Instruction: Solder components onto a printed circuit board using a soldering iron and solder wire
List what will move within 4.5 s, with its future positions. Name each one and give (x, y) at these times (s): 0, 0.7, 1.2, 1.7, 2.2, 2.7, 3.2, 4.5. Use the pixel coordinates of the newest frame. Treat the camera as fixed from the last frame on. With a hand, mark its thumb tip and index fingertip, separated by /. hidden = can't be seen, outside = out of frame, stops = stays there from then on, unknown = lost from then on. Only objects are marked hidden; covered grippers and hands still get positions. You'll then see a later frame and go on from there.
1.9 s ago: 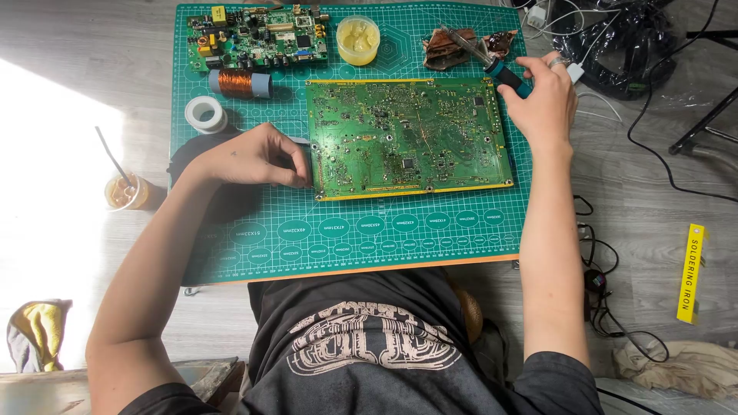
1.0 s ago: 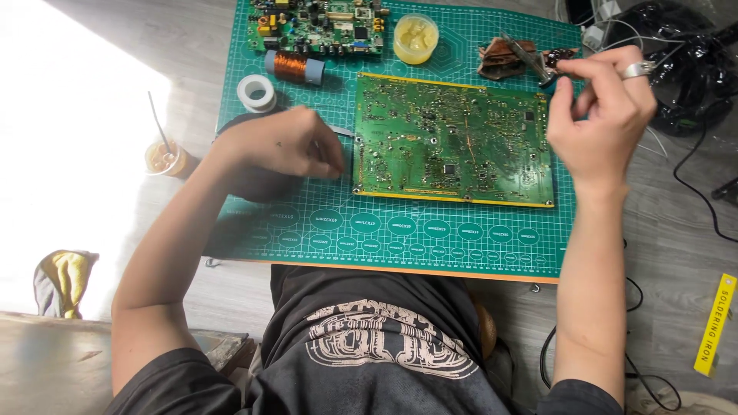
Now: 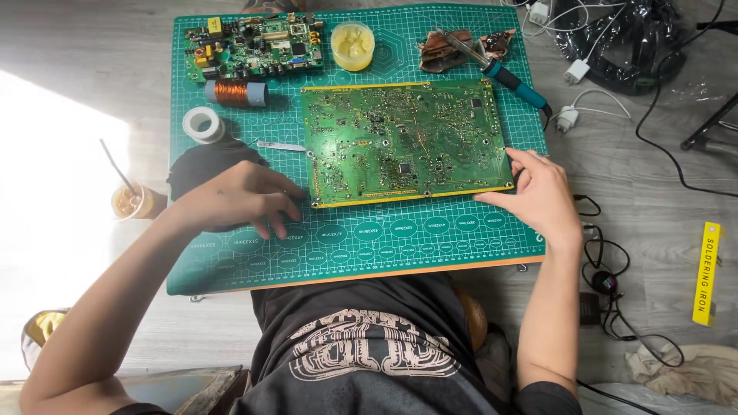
large green circuit board with yellow edges: (407, 142) (406, 145) (399, 187) (400, 192) (399, 194) (403, 186) (409, 151) (403, 141)
black pen-shaped tool with metal tip: hidden hidden (408, 108) (407, 106) (471, 90) (533, 194) (543, 162) (387, 150)
left hand: (286, 207)/(299, 199) (279, 182)/(292, 161) (275, 199)/(280, 196) (287, 195)/(278, 180) (288, 191)/(281, 173) (292, 180)/(279, 159) (304, 159)/(283, 140) (310, 215)/(310, 213)
right hand: (479, 202)/(506, 151) (491, 204)/(506, 156) (491, 246)/(502, 192) (425, 109)/(425, 93) (485, 105)/(482, 90) (536, 207)/(526, 206) (548, 178)/(538, 171) (403, 130)/(388, 146)

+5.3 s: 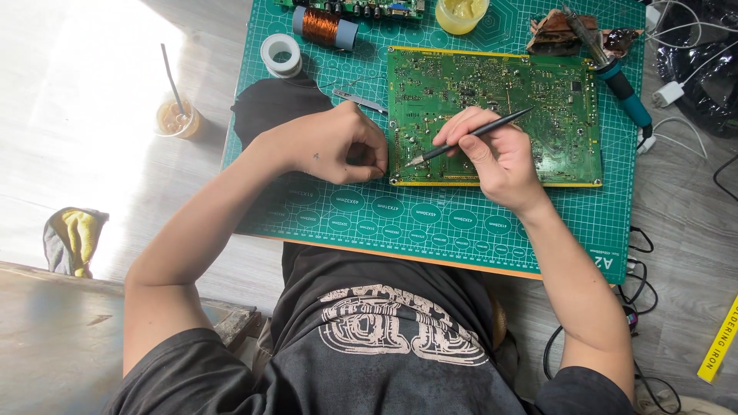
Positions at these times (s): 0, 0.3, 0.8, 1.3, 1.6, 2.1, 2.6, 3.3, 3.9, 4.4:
black pen-shaped tool with metal tip: (468, 137) (465, 145) (448, 136) (461, 132) (460, 127) (423, 115) stops
right hand: (463, 137)/(450, 147) (449, 147)/(437, 154) (438, 139)/(429, 151) (438, 135)/(447, 136) (433, 141)/(450, 127) (399, 127)/(410, 94) (393, 126)/(404, 94) (390, 125)/(400, 100) (393, 126)/(407, 105) (395, 125)/(410, 107)

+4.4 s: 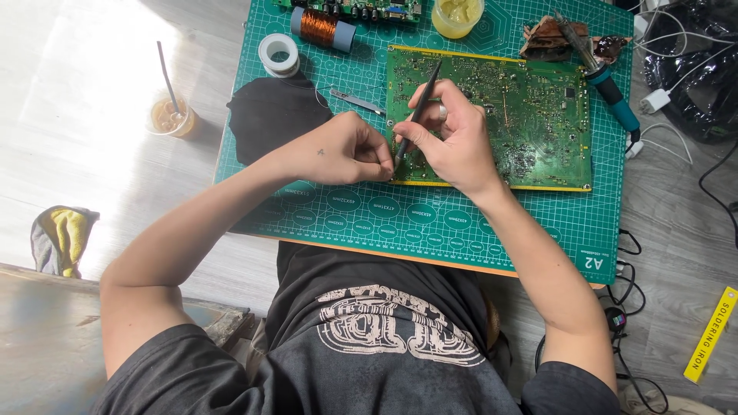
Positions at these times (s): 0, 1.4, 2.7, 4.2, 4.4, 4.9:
black pen-shaped tool with metal tip: (417, 113) (421, 110) (729, 97) (634, 104) stops
left hand: (390, 177)/(383, 184) (372, 173)/(373, 176) (358, 171)/(363, 166) (317, 191)/(322, 193) (314, 189)/(323, 188) (319, 179)/(323, 179)
right hand: (395, 124)/(410, 106) (396, 127)/(412, 109) (692, 86)/(678, 83) (611, 110)/(620, 99) (611, 112)/(617, 103) (606, 118)/(620, 94)

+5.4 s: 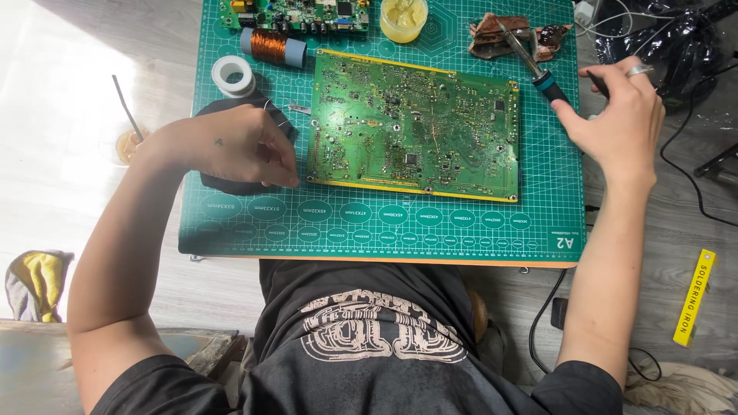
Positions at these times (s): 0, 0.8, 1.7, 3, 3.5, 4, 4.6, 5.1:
teal and black soldering iron: (545, 82) (504, 94) stops
black pen-shaped tool with metal tip: (600, 84) (369, 113) (352, 123) (348, 121) (348, 120) (348, 122) (344, 127) (342, 132)
left hand: (288, 187)/(292, 181) (293, 169)/(303, 158) (294, 175)/(297, 171) (292, 175)/(299, 170) (293, 171)/(298, 168) (303, 175)/(302, 178) (296, 177)/(293, 175) (302, 180)/(300, 176)
right hand: (561, 104)/(585, 74) (354, 133)/(353, 106) (335, 139)/(337, 100) (332, 138)/(336, 101) (332, 139)/(337, 103) (332, 138)/(338, 115) (326, 147)/(333, 127) (325, 149)/(333, 131)

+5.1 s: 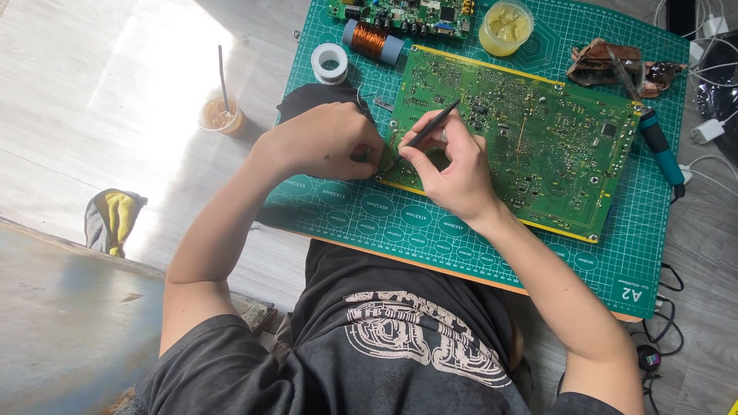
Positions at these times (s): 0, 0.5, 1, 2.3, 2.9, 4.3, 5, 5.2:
large green circuit board with yellow edges: (507, 141) (514, 140) (516, 143) (516, 144) (516, 143) (485, 147) stops
black pen-shaped tool with metal tip: (424, 131) (426, 131) (429, 132) (429, 134) (429, 135) (698, 72) (587, 93) (580, 89)
left hand: (371, 170)/(369, 166) (367, 166)/(364, 160) (367, 175)/(364, 170) (366, 153)/(356, 150) (367, 165)/(364, 163) (358, 149)/(372, 137) (434, 49)/(432, 32) (408, 24)/(407, 23)
right hand: (403, 145)/(416, 129) (402, 148)/(415, 132) (404, 150)/(415, 137) (403, 153)/(415, 143) (403, 151)/(414, 141) (655, 90)/(665, 73) (581, 97)/(581, 94) (563, 99)/(564, 86)

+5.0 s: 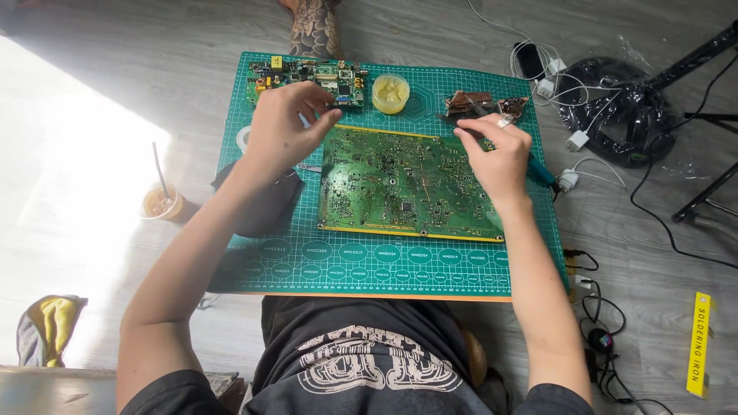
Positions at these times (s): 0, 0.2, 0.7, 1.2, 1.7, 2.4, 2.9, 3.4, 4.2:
teal and black soldering iron: (534, 165) (534, 165) (534, 165) (534, 165) (518, 140) (541, 114) (559, 111) (546, 117) (499, 123)
black pen-shaped tool with metal tip: (464, 123) (458, 122) (426, 117) (399, 113) stops
metal tweezers: (310, 167) (310, 167) (310, 167) (310, 167) (315, 173) (316, 147) (317, 149) (315, 139) (297, 95)
left hand: (336, 115)/(331, 104) (311, 102)/(309, 101) (299, 94)/(293, 103) (303, 173)/(306, 164) (307, 179)/(302, 167) (308, 153)/(307, 147) (302, 147)/(304, 141) (304, 145)/(302, 140) (290, 109)/(296, 104)
right hand: (459, 127)/(457, 125) (448, 131)/(444, 122) (402, 116)/(393, 100) (564, 130)/(564, 121) (522, 167)/(529, 152) (540, 117)/(545, 99) (554, 108)/(553, 84) (559, 101)/(567, 100) (536, 104)/(530, 102)

